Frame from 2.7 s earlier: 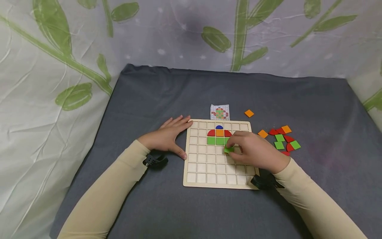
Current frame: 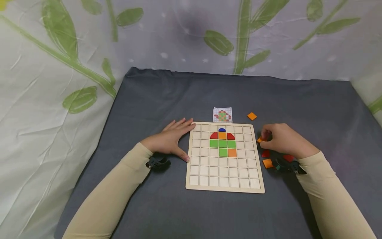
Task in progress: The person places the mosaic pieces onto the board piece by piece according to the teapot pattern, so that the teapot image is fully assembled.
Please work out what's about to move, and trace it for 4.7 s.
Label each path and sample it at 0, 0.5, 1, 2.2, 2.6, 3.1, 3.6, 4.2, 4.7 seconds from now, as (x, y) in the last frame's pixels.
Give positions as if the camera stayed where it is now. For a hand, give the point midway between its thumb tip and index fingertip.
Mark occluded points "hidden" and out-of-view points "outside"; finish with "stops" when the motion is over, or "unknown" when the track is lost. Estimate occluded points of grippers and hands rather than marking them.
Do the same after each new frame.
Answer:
orange square tile: (260, 140) (233, 147) (213, 154) stops
green square tile: (282, 141) (282, 141) (282, 141) (282, 141) (282, 141) (282, 141) (279, 141) (259, 144) (234, 161)
right hand: (255, 142) (231, 149) (210, 156) (244, 142) (265, 130) (275, 139) (272, 141) (249, 145) (226, 162)

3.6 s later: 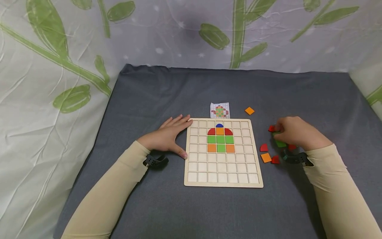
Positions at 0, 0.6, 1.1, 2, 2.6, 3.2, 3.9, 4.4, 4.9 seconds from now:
green square tile: (277, 135) (257, 139) (232, 156) stops
orange square tile: (287, 126) (287, 126) (287, 126) (287, 126) (287, 126) (287, 126) (283, 123) (244, 131) (222, 155)
right hand: (270, 136) (247, 141) (225, 158) (226, 161) (251, 141) (282, 128) (275, 126) (238, 133) (216, 158)

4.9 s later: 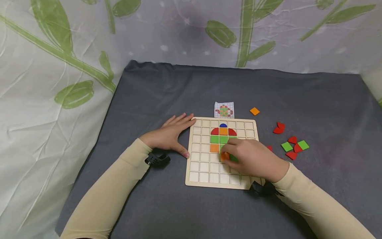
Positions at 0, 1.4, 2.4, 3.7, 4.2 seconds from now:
green square tile: (286, 147) hidden (285, 145) (215, 157) (214, 157)
right hand: (218, 159) (250, 142) (275, 145) (210, 159) (207, 159)

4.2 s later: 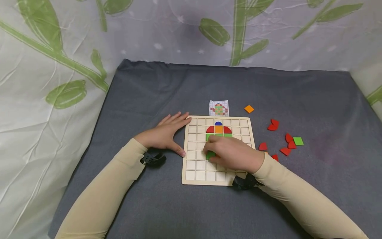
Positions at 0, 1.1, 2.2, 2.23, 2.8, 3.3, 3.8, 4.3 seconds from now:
orange square tile: (265, 157) (265, 157) (265, 157) (265, 157) (264, 156) (264, 157) (256, 161) (233, 166)
right hand: (203, 157) (255, 142) (283, 142) (281, 142) (258, 159) (259, 160) (250, 162) (228, 166)

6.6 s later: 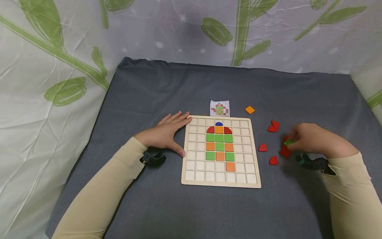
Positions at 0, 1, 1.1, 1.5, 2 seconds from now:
green square tile: (289, 142) (221, 165) stops
right hand: (283, 145) (217, 165) (217, 166) (217, 167) (217, 170)

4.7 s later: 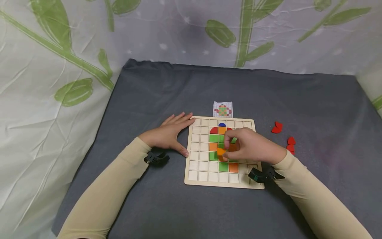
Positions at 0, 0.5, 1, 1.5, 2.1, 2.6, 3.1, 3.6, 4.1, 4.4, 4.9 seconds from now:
orange square tile: (221, 153) (212, 168) stops
red quarter-circle tile: (266, 149) (266, 149) (266, 149) (266, 149) (266, 149) (266, 149) (266, 148) (260, 140) (241, 138) stops
right hand: (221, 153) (211, 168) (209, 168) (209, 169) (216, 164) (246, 152) (259, 152) (252, 143) (234, 142) (232, 142) (244, 138)

